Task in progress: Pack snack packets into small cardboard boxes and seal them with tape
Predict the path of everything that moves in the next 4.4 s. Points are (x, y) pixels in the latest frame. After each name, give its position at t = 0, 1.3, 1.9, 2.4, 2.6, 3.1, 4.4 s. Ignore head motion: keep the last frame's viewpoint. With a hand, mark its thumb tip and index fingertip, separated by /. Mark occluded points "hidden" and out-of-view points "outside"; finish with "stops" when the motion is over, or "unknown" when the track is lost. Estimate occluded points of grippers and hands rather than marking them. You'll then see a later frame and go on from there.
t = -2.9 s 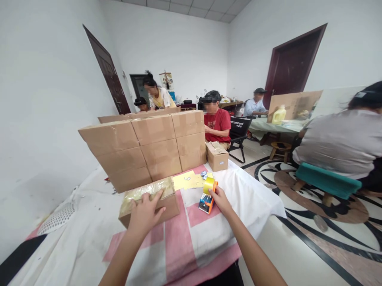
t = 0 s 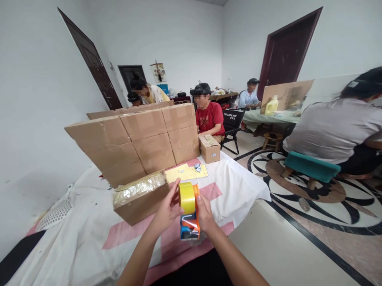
orange and blue tape dispenser with yellow roll: (189, 210) (198, 197) (202, 201) (202, 203) (201, 203) (206, 206) (206, 210)
strip of clear tape: hidden (193, 228) (200, 233) (197, 232) (196, 236) (198, 236) (192, 237)
left hand: (184, 210)/(178, 180) (194, 220)/(195, 221) (200, 226)/(201, 230) (197, 225)/(196, 234) (197, 226)/(196, 234) (198, 231)/(198, 238) (191, 233)/(193, 237)
right hand: (201, 195)/(192, 194) (200, 184)/(198, 187) (204, 187)/(203, 185) (209, 186)/(202, 188) (210, 186)/(203, 190) (216, 189)/(210, 188) (220, 192)/(212, 192)

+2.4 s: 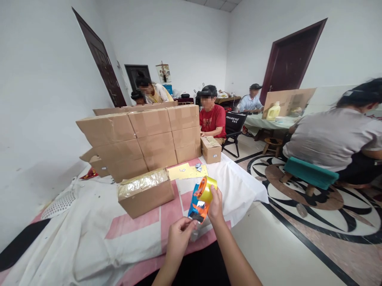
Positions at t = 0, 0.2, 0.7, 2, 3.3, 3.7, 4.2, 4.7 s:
orange and blue tape dispenser with yellow roll: (202, 199) (202, 199) (205, 203) (205, 206) (196, 176) stops
strip of clear tape: (196, 226) (196, 230) (198, 229) (192, 231) (153, 210) (136, 182) (132, 186) (142, 182)
left hand: (197, 219)/(196, 228) (197, 220)/(195, 229) (198, 225)/(198, 231) (191, 226)/(192, 231) (157, 210)/(153, 200) (140, 202)/(136, 187) (136, 198)/(134, 188) (137, 203)/(135, 192)
right hand: (211, 183)/(203, 185) (211, 183)/(205, 186) (217, 186)/(211, 186) (220, 189)/(212, 189) (157, 207)/(158, 210) (136, 176)/(138, 180) (136, 181)/(134, 183) (148, 164)/(151, 164)

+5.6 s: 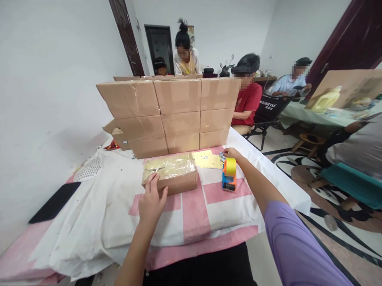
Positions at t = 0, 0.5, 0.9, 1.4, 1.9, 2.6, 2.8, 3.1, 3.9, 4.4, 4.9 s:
small taped cardboard box: (171, 174) (171, 175) (169, 177) (170, 175) (169, 175) (168, 176) (169, 176) (169, 175) (170, 174) (182, 174) (259, 137)
small white label sticker: hidden (226, 150) (225, 146) (199, 169) (196, 176) (195, 174) (197, 174) hidden hidden hidden hidden
left hand: (164, 186)/(158, 175) (165, 187)/(159, 175) (160, 189)/(155, 177) (160, 190)/(153, 178) (158, 190)/(151, 177) (158, 191)/(151, 178) (160, 190)/(152, 179) (161, 192)/(154, 179) (162, 191)/(155, 178) (158, 197)/(148, 183) (166, 202)/(165, 189)
right hand: (221, 154)/(223, 153) (223, 151)/(225, 153) (224, 146)/(224, 149) (201, 175)/(197, 170) (201, 180)/(197, 179) (198, 176)/(192, 174) (198, 177)/(193, 175) (198, 184)/(191, 174) (194, 186)/(194, 171) (200, 186)/(215, 153) (252, 149)/(282, 139)

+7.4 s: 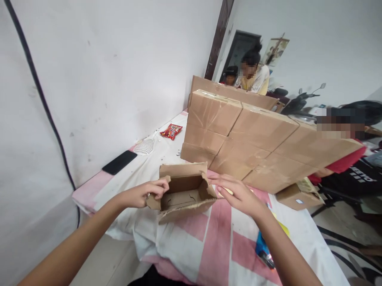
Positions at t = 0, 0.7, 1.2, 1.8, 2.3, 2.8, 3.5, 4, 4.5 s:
small taped cardboard box: (183, 193) (190, 196) (191, 211) (187, 205) (199, 200) (199, 200) (202, 200) (197, 198) (198, 201)
red snack packet: (171, 132) (171, 132) (172, 130) (161, 126) (193, 173) (196, 195) (199, 206) hidden hidden
left hand: (158, 201)/(152, 200) (157, 191)/(162, 181) (168, 130)/(167, 132) (152, 112)/(149, 110) (175, 160)/(167, 150) (179, 189)/(181, 193) (186, 200)/(191, 197) (172, 192)/(168, 175) (193, 215)/(199, 194)
right hand: (219, 187)/(207, 183) (224, 212)/(220, 207) unknown

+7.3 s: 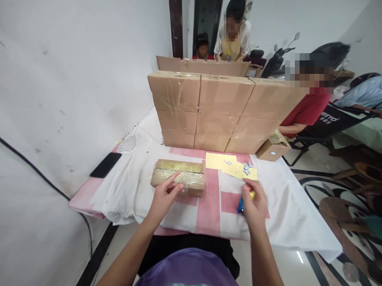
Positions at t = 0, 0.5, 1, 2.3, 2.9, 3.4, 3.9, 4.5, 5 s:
orange and blue tape dispenser with yellow roll: (245, 202) (252, 197) stops
small taped cardboard box: (178, 177) (178, 176) (179, 176) (176, 177) (170, 178) hidden hidden (169, 178) (174, 176)
strip of clear tape: (181, 179) (187, 169) (184, 170) hidden hidden hidden hidden hidden hidden
small white label sticker: hidden hidden hidden (236, 155) (203, 180) (204, 181) (204, 181) (204, 181) hidden
left hand: (183, 184)/(180, 172) (181, 185)/(176, 169) (188, 189)/(190, 181) (163, 198)/(164, 192) (155, 185)/(150, 186) unknown
right hand: (245, 186)/(243, 182) (197, 167)/(196, 169) (220, 155)/(222, 152) (235, 158)/(233, 160) (206, 185)/(202, 183) (207, 186)/(202, 185) (208, 185)/(205, 183) (207, 185)/(203, 184) (207, 188)/(202, 180)

